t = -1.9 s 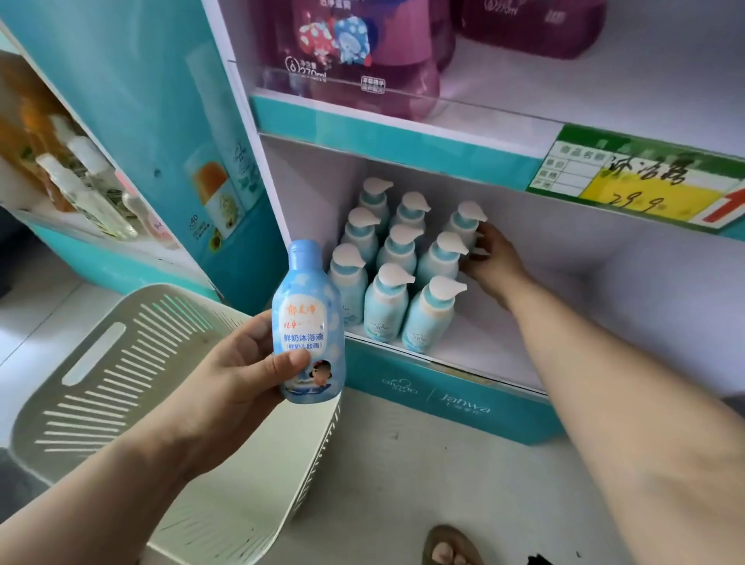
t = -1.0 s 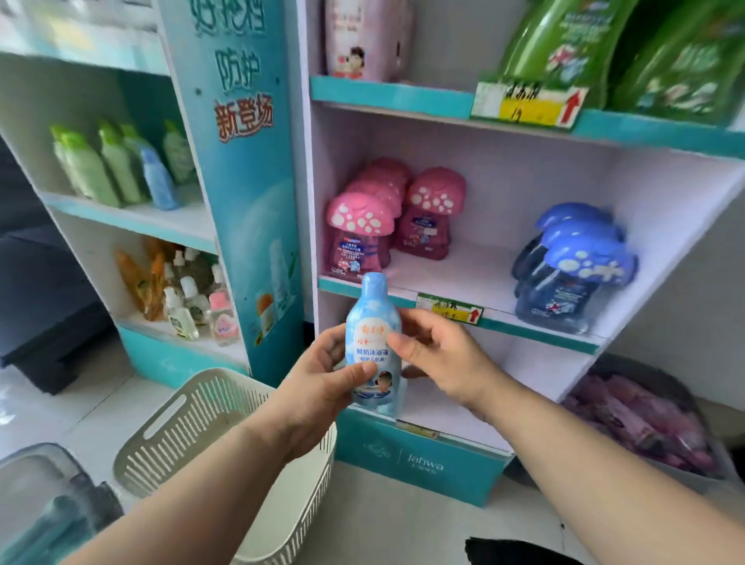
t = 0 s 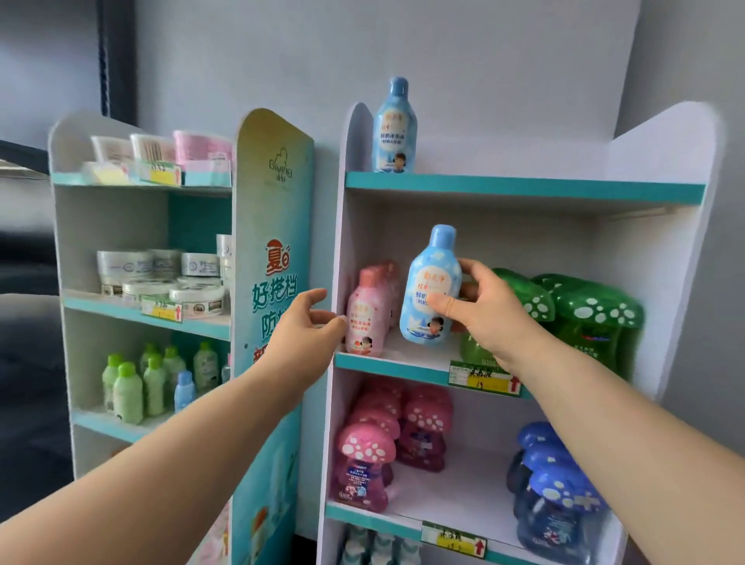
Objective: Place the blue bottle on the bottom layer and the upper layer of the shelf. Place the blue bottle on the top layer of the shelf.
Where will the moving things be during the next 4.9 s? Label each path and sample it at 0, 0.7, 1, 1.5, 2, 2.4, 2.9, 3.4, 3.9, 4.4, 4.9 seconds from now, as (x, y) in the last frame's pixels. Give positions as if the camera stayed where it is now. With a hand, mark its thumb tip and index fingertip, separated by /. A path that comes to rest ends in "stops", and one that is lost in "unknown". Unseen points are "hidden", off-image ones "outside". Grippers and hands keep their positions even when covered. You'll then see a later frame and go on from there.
blue baby wash bottle: (431, 287) (451, 84) (445, 133) stops
blue baby wash bottle: hidden hidden hidden hidden outside outside outside outside outside (89, 378) (204, 14)
blue baby wash bottle: hidden hidden hidden hidden hidden hidden outside outside outside outside (129, 39)
left hand: (342, 310)/(329, 285) (359, 177)/(346, 155) (360, 163)/(345, 140) (321, 231)/(309, 198) (13, 528)/(24, 461) outside outside outside outside outside/(20, 430) (131, 48)/(176, 119)
right hand: (426, 299)/(440, 264) (443, 91)/(466, 66) (438, 138)/(454, 120) (410, 148)/(428, 102) (89, 510)/(90, 442) outside outside outside outside (89, 374)/(106, 365) (210, 36)/(233, 67)

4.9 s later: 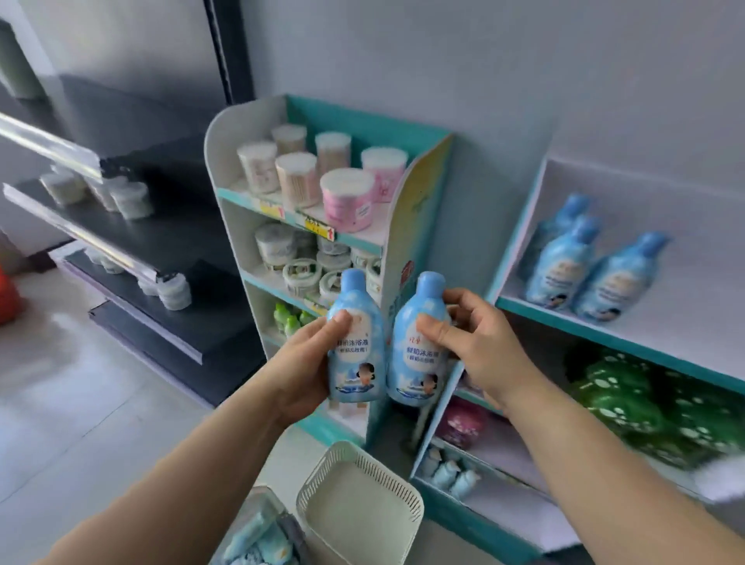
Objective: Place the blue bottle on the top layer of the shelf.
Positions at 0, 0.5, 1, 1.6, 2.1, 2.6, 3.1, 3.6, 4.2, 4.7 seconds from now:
blue baby wash bottle: (419, 340) outside (677, 209) (567, 209) stops
blue baby wash bottle: (355, 338) (607, 211) (622, 125) (582, 129) (659, 116) (570, 189) stops
left hand: (347, 316)/(370, 324) (619, 201)/(587, 194) (609, 125)/(602, 97) (575, 127)/(569, 102) (636, 105)/(608, 75) (571, 200)/(572, 177) (607, 259)/(572, 219) (584, 259)/(572, 190) (358, 369)/(355, 321) (103, 561)/(86, 524)
right hand: (415, 320)/(423, 304) outside (670, 195)/(699, 169) (569, 201)/(566, 187) (647, 138)/(660, 107) (555, 217)/(570, 194) (654, 271)/(641, 240) (606, 297)/(614, 252) (409, 373)/(406, 320) (224, 503)/(210, 462)

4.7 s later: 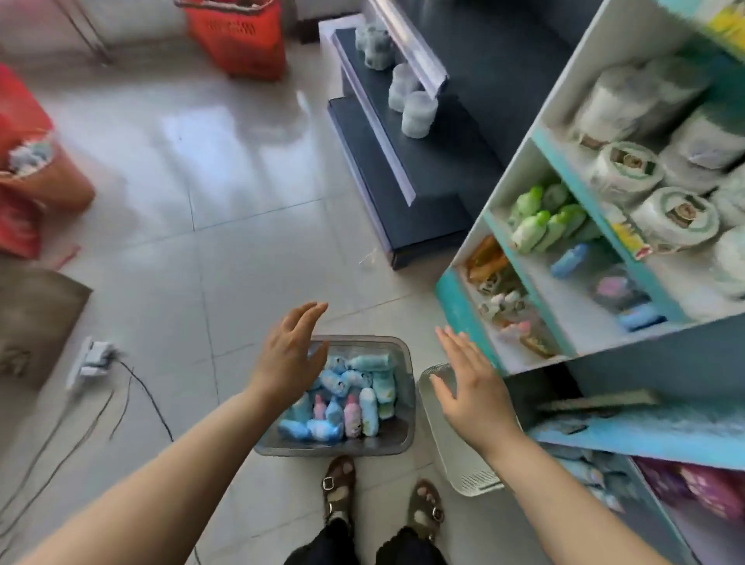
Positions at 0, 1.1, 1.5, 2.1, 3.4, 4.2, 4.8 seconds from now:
blue baby wash bottle: (333, 382) (326, 380) (341, 375) (377, 351) hidden hidden hidden
blue baby wash bottle: (324, 430) (329, 432) (327, 410) (326, 361) hidden hidden hidden
left hand: (324, 345)/(322, 305) (323, 436)/(327, 421) (331, 411)/(329, 405) (327, 350)/(339, 357) unknown
right hand: (432, 376)/(436, 328) (331, 391)/(331, 367) (340, 386)/(344, 367) (372, 375)/(377, 343) unknown

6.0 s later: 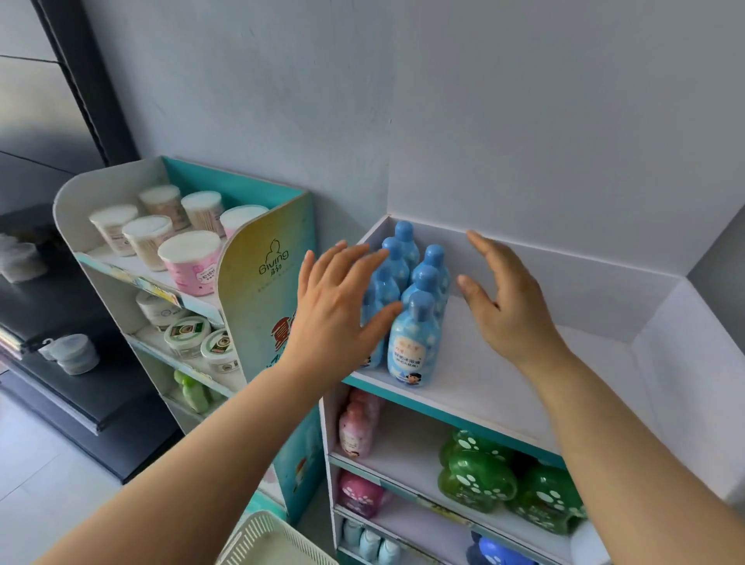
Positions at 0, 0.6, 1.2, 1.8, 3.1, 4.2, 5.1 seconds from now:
blue baby wash bottle: hidden hidden outside outside outside outside (484, 312)
blue baby wash bottle: outside outside outside outside outside outside (345, 322)
left hand: (399, 301)/(384, 255) outside outside outside outside outside (356, 298)/(365, 275)
right hand: (461, 275)/(471, 233) (76, 396)/(85, 343) outside outside outside outside/(6, 420) (489, 318)/(494, 295)

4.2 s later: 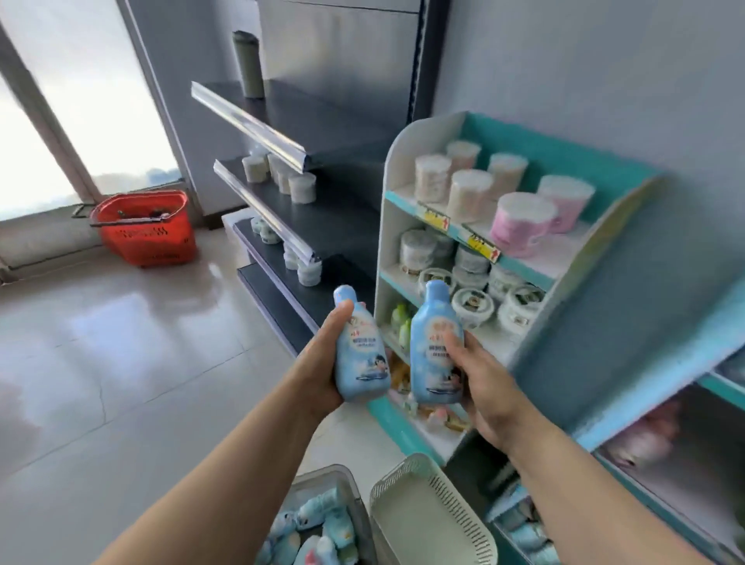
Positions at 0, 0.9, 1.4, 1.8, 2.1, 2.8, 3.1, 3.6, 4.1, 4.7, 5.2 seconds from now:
blue baby wash bottle: (436, 344) outside outside outside stops
blue baby wash bottle: (360, 346) outside outside outside outside outside stops
left hand: (352, 304)/(381, 319) outside outside outside outside outside outside (320, 418)/(314, 379) (237, 533)/(229, 505) outside outside
right hand: (444, 333)/(429, 326) outside outside outside outside outside outside (412, 422)/(411, 379) (320, 487)/(312, 457) (307, 541)/(297, 520) (293, 552)/(281, 532)

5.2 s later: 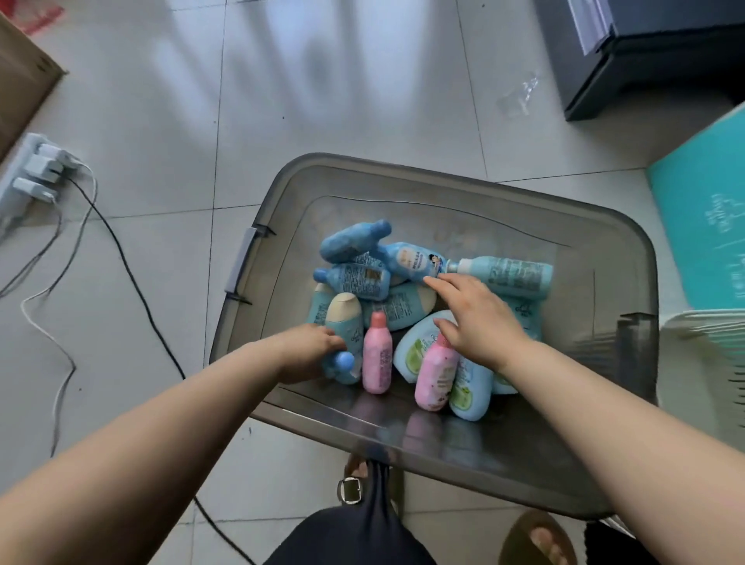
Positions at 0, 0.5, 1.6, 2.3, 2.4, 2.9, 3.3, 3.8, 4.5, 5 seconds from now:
blue baby wash bottle: (331, 360) (321, 290) hidden hidden hidden hidden hidden hidden hidden hidden
left hand: (331, 373)/(344, 350) (318, 282)/(313, 264) unknown
right hand: (436, 316)/(426, 271) (372, 251)/(375, 217) unknown

